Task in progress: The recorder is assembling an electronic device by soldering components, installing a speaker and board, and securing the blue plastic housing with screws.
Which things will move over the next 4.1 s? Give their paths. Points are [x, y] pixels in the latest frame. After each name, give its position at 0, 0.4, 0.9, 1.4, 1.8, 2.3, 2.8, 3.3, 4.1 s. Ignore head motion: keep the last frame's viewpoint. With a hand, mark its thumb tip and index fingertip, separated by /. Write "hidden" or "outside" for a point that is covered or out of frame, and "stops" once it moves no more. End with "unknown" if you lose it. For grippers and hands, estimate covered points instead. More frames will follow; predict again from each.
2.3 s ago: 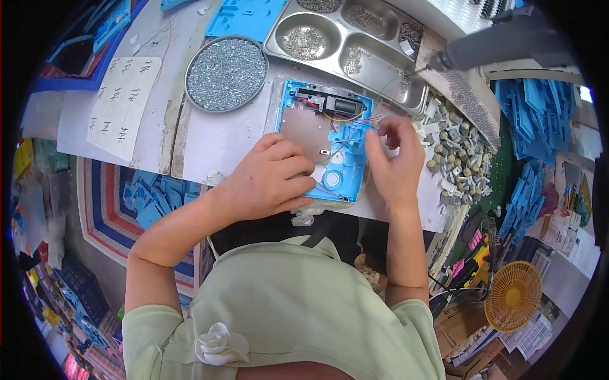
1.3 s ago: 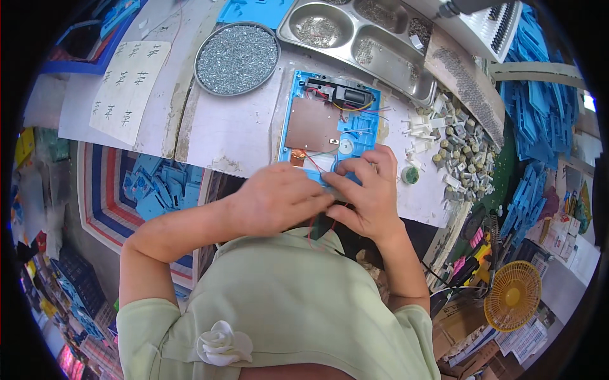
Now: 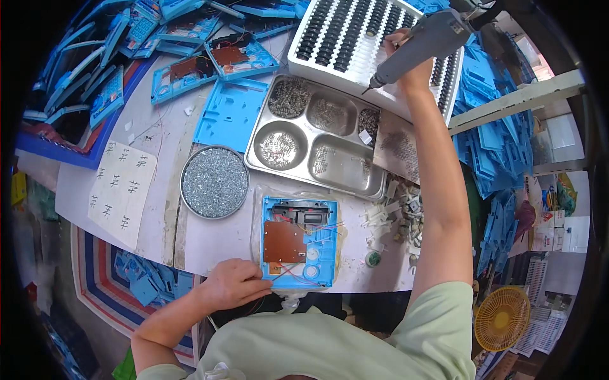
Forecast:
round black speaker: hidden [426, 179] [310, 271] stops
white plastic latch: hidden hidden hidden hidden hidden hidden [413, 246] [346, 288] [333, 287]
red and green wire pair: [272, 279] [273, 279] [272, 278] [272, 279] [270, 278] [260, 296] stops
left hand: [267, 293]/[268, 286] [266, 291]/[267, 284] [264, 289]/[267, 281] [262, 289]/[266, 282] [261, 289]/[267, 281] [271, 267]/[275, 255] [329, 144]/[326, 141] [311, 267]/[315, 260] [305, 269]/[310, 267]
right hand: [389, 44]/[389, 38] [433, 178]/[434, 170] [318, 272]/[315, 266] [318, 275]/[313, 267] [319, 277]/[312, 267] [375, 246]/[381, 242] [416, 255]/[415, 251] [349, 296]/[352, 283] [340, 295]/[342, 282]

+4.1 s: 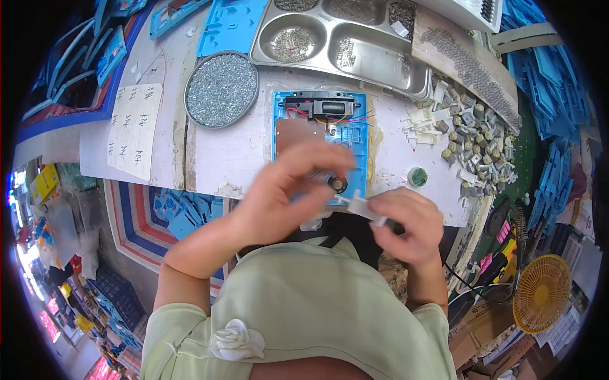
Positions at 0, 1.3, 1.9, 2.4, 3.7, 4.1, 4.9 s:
white plastic latch: [363, 208] [347, 160] stops
small metal solenoid: hidden hidden hidden [424, 156] [442, 179] [422, 177] [370, 190]
left hand: [324, 179]/[332, 177] [326, 150]/[324, 146] [313, 148]/[314, 142] [421, 165]/[418, 146] [460, 59]/[455, 51] [417, 161]/[432, 160] [347, 204]/[355, 180]
right hand: [372, 221]/[373, 201] [367, 173]/[363, 158] [412, 160]/[422, 138] [423, 172]/[437, 156] [436, 190]/[445, 167] [427, 186]/[424, 166] [368, 205]/[366, 168]

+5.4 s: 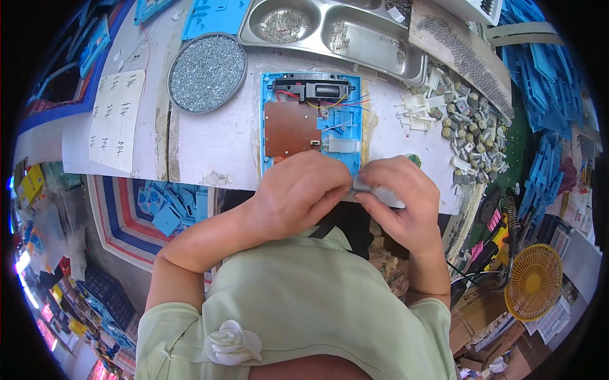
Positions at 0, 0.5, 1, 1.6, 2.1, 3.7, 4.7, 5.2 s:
small metal solenoid: [361, 184] [351, 191] [406, 134] [370, 115] [350, 120] hidden [346, 121] [346, 121]
left hand: [340, 186]/[346, 177] [336, 190]/[336, 181] [331, 123]/[340, 100] [332, 144]/[336, 127] [313, 163]/[324, 151] [302, 159]/[300, 136] [307, 122]/[316, 109] [336, 119]/[346, 109]
right hand: [359, 195]/[365, 176] [357, 199]/[358, 187] [403, 146]/[412, 124] [373, 127]/[376, 106] [358, 133]/[355, 110] [330, 115]/[328, 109] [352, 119]/[356, 111] [350, 123]/[357, 115]

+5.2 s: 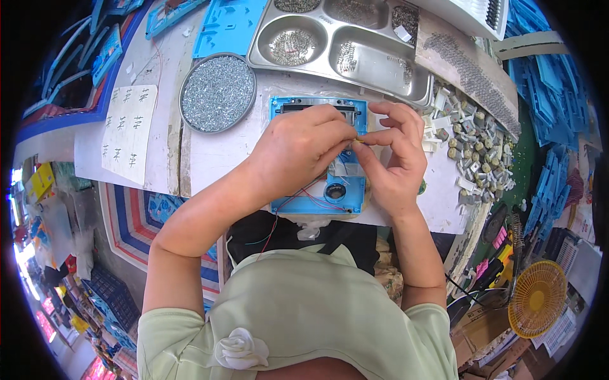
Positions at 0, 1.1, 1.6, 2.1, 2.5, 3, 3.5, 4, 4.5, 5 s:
black-handled soldering iron: hidden [515, 263] [488, 271] [396, 208] [392, 204] [392, 207] [398, 204] [395, 195] [385, 196] [388, 200]
left hand: [341, 143]/[351, 133] [340, 151]/[346, 146] [338, 151]/[345, 145] [335, 154]/[346, 146] [335, 153]/[346, 146] [336, 152]/[345, 146] [342, 148]/[350, 140] stops
right hand: [355, 146]/[362, 139] [512, 275]/[507, 268] [487, 283]/[489, 272] [386, 222]/[404, 207] [383, 218]/[399, 204] [383, 219]/[399, 207] [390, 214]/[406, 203] [386, 204]/[403, 194] [374, 206]/[389, 193] [377, 211]/[394, 201]

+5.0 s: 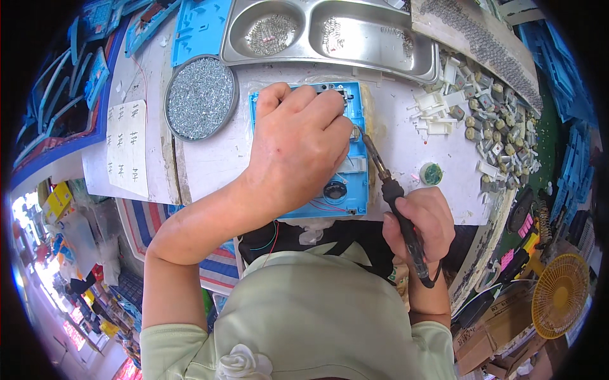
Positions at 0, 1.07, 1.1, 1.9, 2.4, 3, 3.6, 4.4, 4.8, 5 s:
black-handled soldering iron: [395, 198] [423, 189] [422, 189] [427, 185] [415, 184] [404, 148] [356, 107] [405, 124] [350, 100] [347, 98]
left hand: [336, 137]/[341, 132] [277, 146]/[292, 128] [290, 155]/[308, 140] [270, 137]/[274, 129] [263, 141]/[255, 137] [317, 142]/[317, 134] [302, 133]/[301, 122] [321, 150]/[323, 142] [313, 139]/[311, 135] [310, 141]/[308, 134]
right hand: [385, 209]/[401, 199] [410, 202]/[431, 190] [410, 201]/[430, 189] [414, 202]/[439, 187] [402, 203]/[429, 187] [378, 180]/[405, 148] [340, 147]/[339, 104] [378, 155]/[398, 122] [328, 142]/[333, 100] [327, 138]/[329, 97]

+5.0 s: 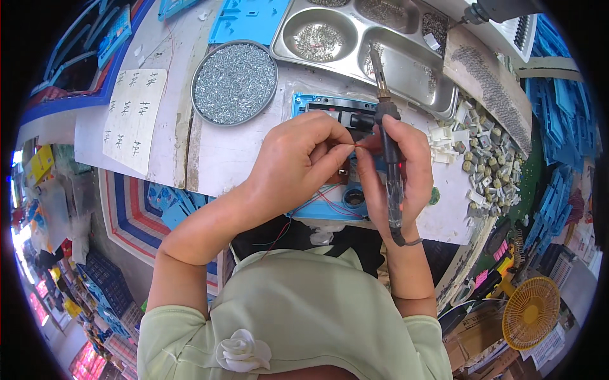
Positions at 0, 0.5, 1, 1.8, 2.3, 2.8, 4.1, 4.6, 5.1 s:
black-handled soldering iron: [388, 121] [436, 171] [397, 192] [403, 194] [399, 186] [397, 181] [414, 193] [436, 199] [444, 187]
left hand: [343, 150]/[343, 143] [339, 139]/[335, 136] [338, 139]/[334, 133] [341, 138]/[335, 135] [341, 137]/[334, 133] [340, 134]/[333, 132] [337, 131]/[333, 131] [334, 157]/[335, 139] [357, 165]/[358, 158]
right hand: [359, 150]/[381, 118] [413, 185]/[441, 168] [385, 201]/[398, 187] [391, 204]/[398, 193] [391, 195]/[395, 182] [390, 191]/[395, 178] [404, 201]/[415, 187] [425, 208]/[442, 194] [417, 210]/[442, 189]

